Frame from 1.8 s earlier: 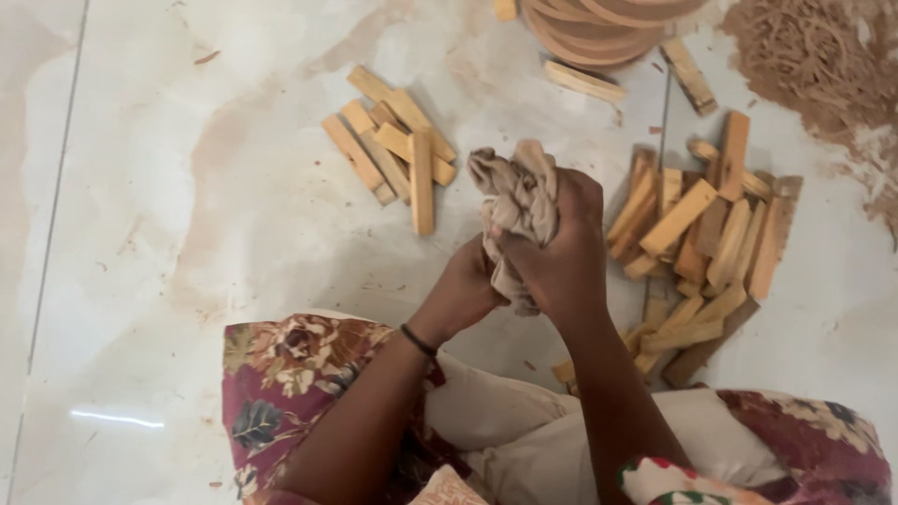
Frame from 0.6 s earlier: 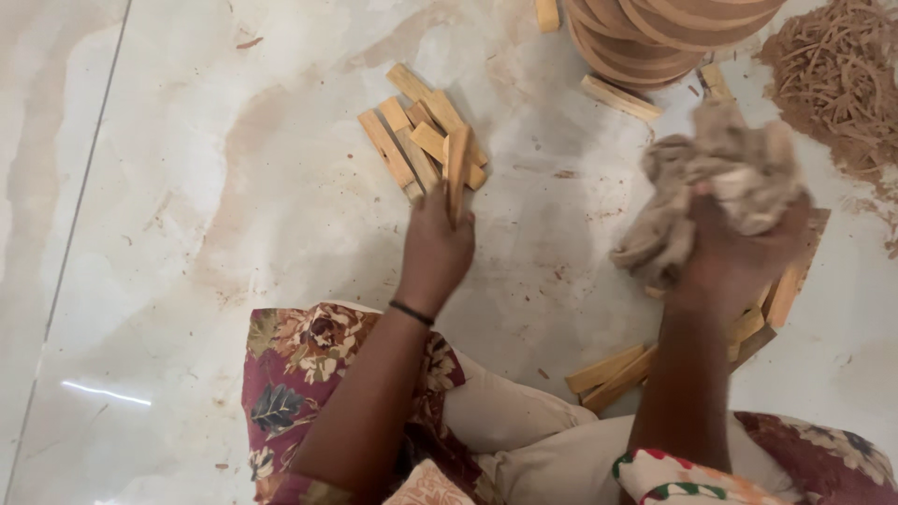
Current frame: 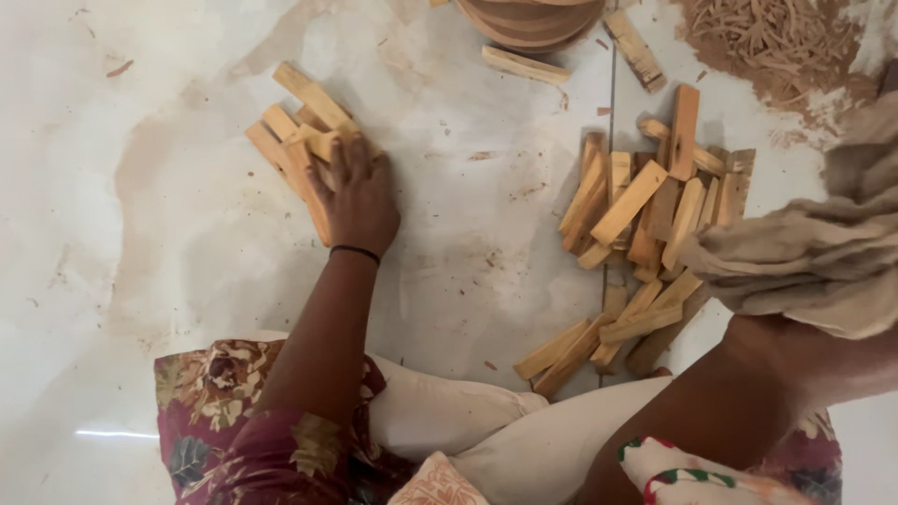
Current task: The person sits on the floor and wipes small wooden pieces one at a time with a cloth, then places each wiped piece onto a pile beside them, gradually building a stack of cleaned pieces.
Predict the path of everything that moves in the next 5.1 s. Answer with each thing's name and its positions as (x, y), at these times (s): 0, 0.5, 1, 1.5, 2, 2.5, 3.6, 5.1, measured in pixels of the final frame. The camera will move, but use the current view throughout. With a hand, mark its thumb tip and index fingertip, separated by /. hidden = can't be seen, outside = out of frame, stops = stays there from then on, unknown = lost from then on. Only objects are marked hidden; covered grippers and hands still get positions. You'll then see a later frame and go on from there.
beige cloth: (811, 245) (777, 203) (761, 164) (736, 165) (455, 206) (614, 156) (612, 136) (762, 185)
thin orange wooden slat: (582, 196) (582, 196) (586, 194) (545, 204) (387, 157) (475, 231) (472, 233) (313, 159)
greyish-yellow wooden block: hidden hidden hidden hidden (560, 226) hidden hidden (580, 225)
left hand: (379, 184)/(378, 160) (587, 236)/(560, 240) (559, 232)/(551, 192) (517, 241)/(513, 207) (412, 191)/(457, 174) (526, 252)/(533, 230) (488, 283)/(508, 228) (545, 246)/(555, 221)
right hand: (843, 242)/(875, 204) (839, 226)/(871, 178) (808, 165)/(889, 93) (757, 181)/(801, 126) (447, 231)/(471, 175) (625, 144)/(659, 107) (593, 134)/(626, 107) (745, 198)/(814, 156)

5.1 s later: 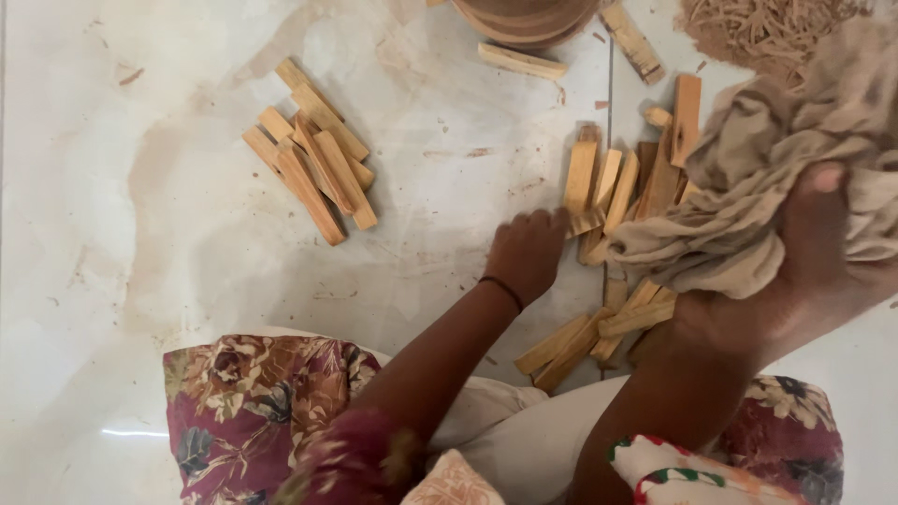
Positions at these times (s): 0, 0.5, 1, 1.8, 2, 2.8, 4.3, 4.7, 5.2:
beige cloth: (758, 175) (529, 177) (503, 206) (584, 152) (558, 176) (684, 145) (477, 227) (495, 237) (581, 202)
greyish-yellow wooden block: (584, 222) (386, 217) (431, 221) (513, 230) (460, 194) (365, 169) (314, 180) stops
wide yellow wooden block: (579, 177) (579, 177) (579, 177) (579, 177) (579, 177) (579, 177) (419, 274) (475, 171) (447, 194)
left hand: (549, 243)/(559, 218) (371, 206)/(417, 186) (463, 210)/(502, 191) (524, 249)/(544, 204) (500, 237)/(471, 180) (383, 192)/(344, 147) (419, 264)/(426, 240) (481, 210)/(470, 157) (469, 242)/(472, 211)
right hand: (740, 189)/(811, 145) (521, 176)/(563, 120) (502, 198)/(510, 161) (579, 160)/(584, 131) (548, 175)/(574, 143) (689, 164)/(742, 129) (507, 213)/(490, 179) (472, 263)/(499, 197) (594, 237)/(590, 185)

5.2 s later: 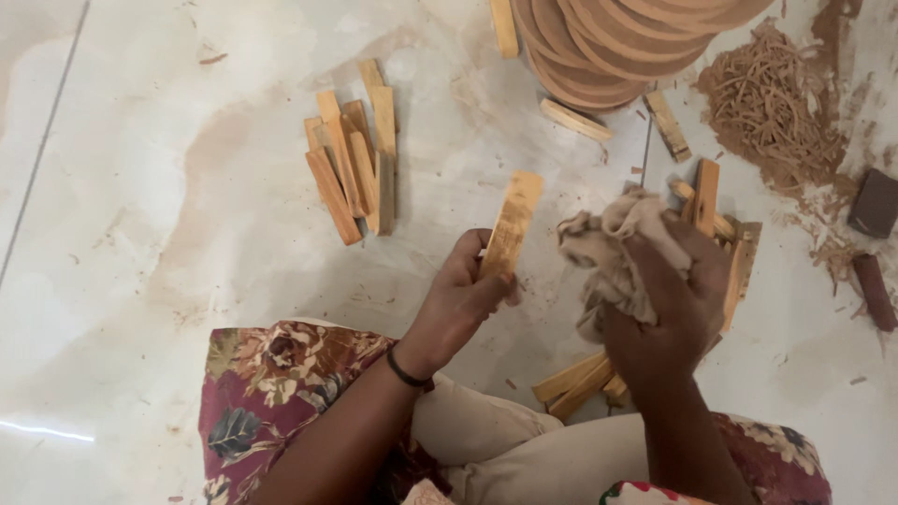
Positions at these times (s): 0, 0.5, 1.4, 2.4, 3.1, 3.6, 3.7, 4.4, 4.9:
beige cloth: (620, 255) (581, 244) (644, 209) (603, 214) (519, 222) (760, 300) (804, 325) (836, 293) (526, 214)
wide yellow wooden block: (511, 227) (518, 268) (533, 249) (521, 241) (425, 189) (374, 162) (368, 179) stops
long pale wooden slat: (644, 252) (644, 252) (644, 252) (644, 252) (644, 252) (644, 252) (644, 252) (629, 275) (481, 220)
left hand: (508, 274)/(513, 247) (505, 306)/(506, 289) (512, 285)/(501, 282) (502, 275)/(501, 229) (480, 276)/(487, 244) (368, 206)/(334, 168) (415, 204)/(398, 172) (585, 298)/(564, 299) (445, 224)/(466, 214)
right hand: (625, 288)/(635, 242) (580, 273)/(553, 237) (623, 223)/(616, 202) (604, 259)/(605, 209) (526, 268)/(503, 232) (808, 280)/(801, 271) (810, 318)/(800, 308) (827, 290)/outside (525, 254)/(507, 216)

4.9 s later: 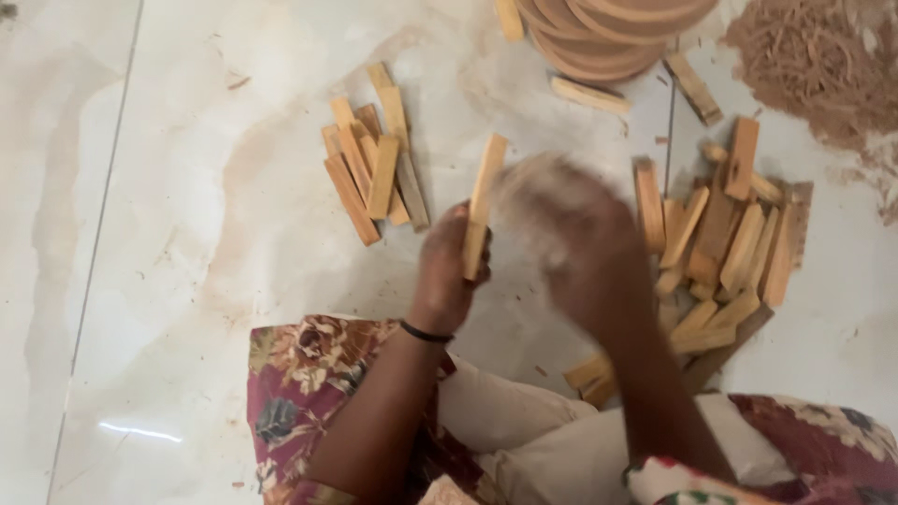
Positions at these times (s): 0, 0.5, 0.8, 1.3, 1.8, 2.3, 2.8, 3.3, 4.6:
beige cloth: (540, 196) (501, 212) (604, 178) (612, 167) (649, 162) (544, 205) (757, 177) (622, 168) (873, 258)
long pale wooden slat: (483, 205) (496, 222) (522, 249) (524, 238) (535, 223) (491, 236) (520, 226) (516, 241) (344, 183)
peach-toned wooden block: (648, 206) (648, 206) (648, 206) (648, 206) (648, 206) (648, 206) (648, 206) hidden (612, 217)
left hand: (463, 215)/(485, 203) (496, 241)/(516, 236) (515, 238)/(544, 251) (516, 246)/(542, 250) (520, 270)/(522, 264) (490, 263)/(495, 252) (521, 270)/(516, 269) (513, 297)/(519, 281) (579, 222)/(582, 209)
right hand: (544, 237)/(519, 200) (534, 251)/(486, 225) (615, 225)/(602, 172) (590, 177)/(575, 158) (643, 189)/(631, 152) (558, 237)/(532, 202) (775, 213)/(772, 159) (622, 198)/(622, 157) outside

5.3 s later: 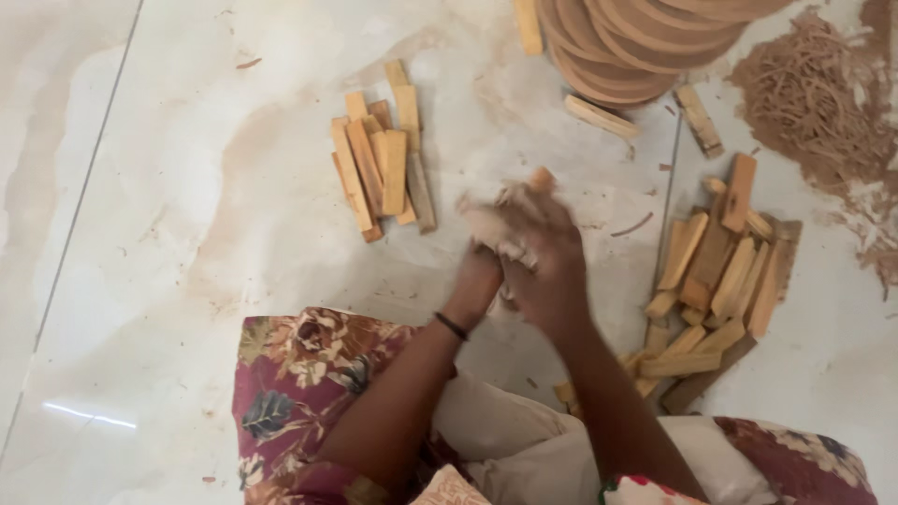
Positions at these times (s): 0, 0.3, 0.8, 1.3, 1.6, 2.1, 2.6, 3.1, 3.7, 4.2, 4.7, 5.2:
beige cloth: (498, 229) (680, 196) (589, 214) (688, 203) (738, 203) (534, 271) (626, 303) (630, 301) (620, 281) (598, 299) (577, 287) (555, 290)
peach-toned wooden block: (530, 196) (623, 261) (558, 261) (401, 158) (377, 147) stops
flat golden wooden slat: (683, 250) (683, 250) (683, 250) (683, 250) (683, 250) (683, 250) (683, 250) (694, 230) (656, 206) (474, 214) (562, 256) (546, 255)
orange wooden block with a knot: (738, 192) (738, 192) (738, 192) (738, 192) (738, 192) (738, 192) (738, 192) (724, 182) (710, 180) (701, 179) stops
left hand: (507, 225)/(517, 215) (585, 284)/(610, 271) (560, 288)/(558, 261) (425, 204)/(398, 175) (472, 214)/(453, 182) (506, 266)/(508, 200) (542, 266)/(525, 212) (533, 242)/(530, 227) (542, 247)/(537, 231) (501, 194)/(519, 188) (557, 269)/(579, 261) (523, 263)/(552, 252)
right hand: (517, 247)/(513, 211) (675, 185)/(699, 160) (597, 217)/(605, 178) (728, 188)/(749, 165) (773, 186)/(820, 171) (556, 225)/(604, 189) (622, 269)/(649, 235) (625, 261)/(667, 247) (619, 235)/(652, 218) (600, 282)/(601, 227) (577, 293)/(576, 266) (554, 300)/(554, 282)

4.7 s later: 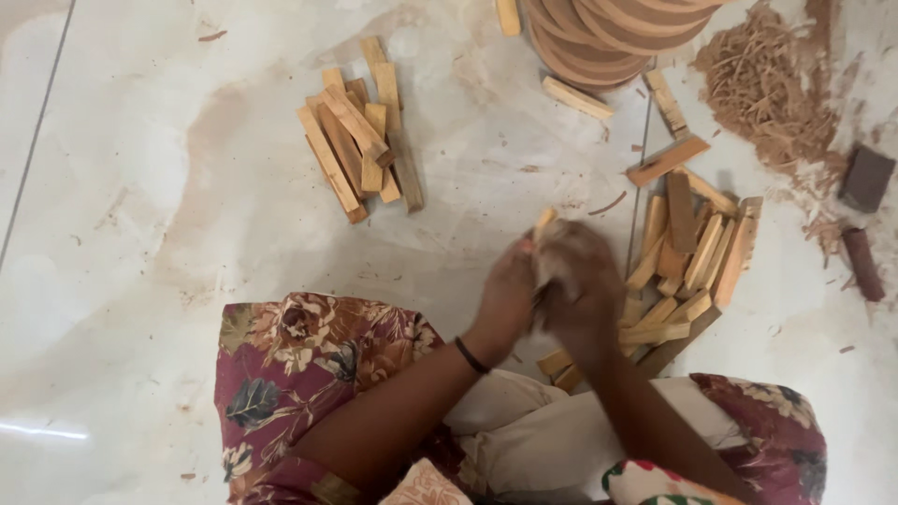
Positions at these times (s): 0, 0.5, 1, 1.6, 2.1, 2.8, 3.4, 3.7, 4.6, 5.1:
beige cloth: (554, 267) (534, 270) (634, 247) (715, 234) (571, 279) (639, 276) (620, 290) (569, 318) (593, 257) (649, 221)
flat golden wooden slat: (542, 236) (529, 233) (529, 256) (382, 150) (355, 182) stops
dark brown wooden slat: (681, 212) (681, 212) (681, 212) (681, 212) (681, 212) (676, 207) (576, 188) (494, 250) (571, 231) (594, 253)
left hand: (534, 251)/(554, 242) (502, 245)/(529, 234) (543, 259)/(544, 236) (393, 189)/(375, 157) (549, 339)/(565, 218) (517, 246)/(496, 188) (534, 216)/(538, 200) (494, 198)/(504, 178) (538, 262)/(562, 269) (562, 272)/(578, 271)
right hand: (554, 273)/(553, 246) (532, 280)/(533, 262) (671, 227)/(679, 203) (734, 249)/(750, 229) (569, 281)/(571, 246) (635, 248)/(672, 211) (614, 293)/(582, 242) (563, 316)/(545, 253) (580, 257)/(622, 228) (650, 229)/(671, 206)

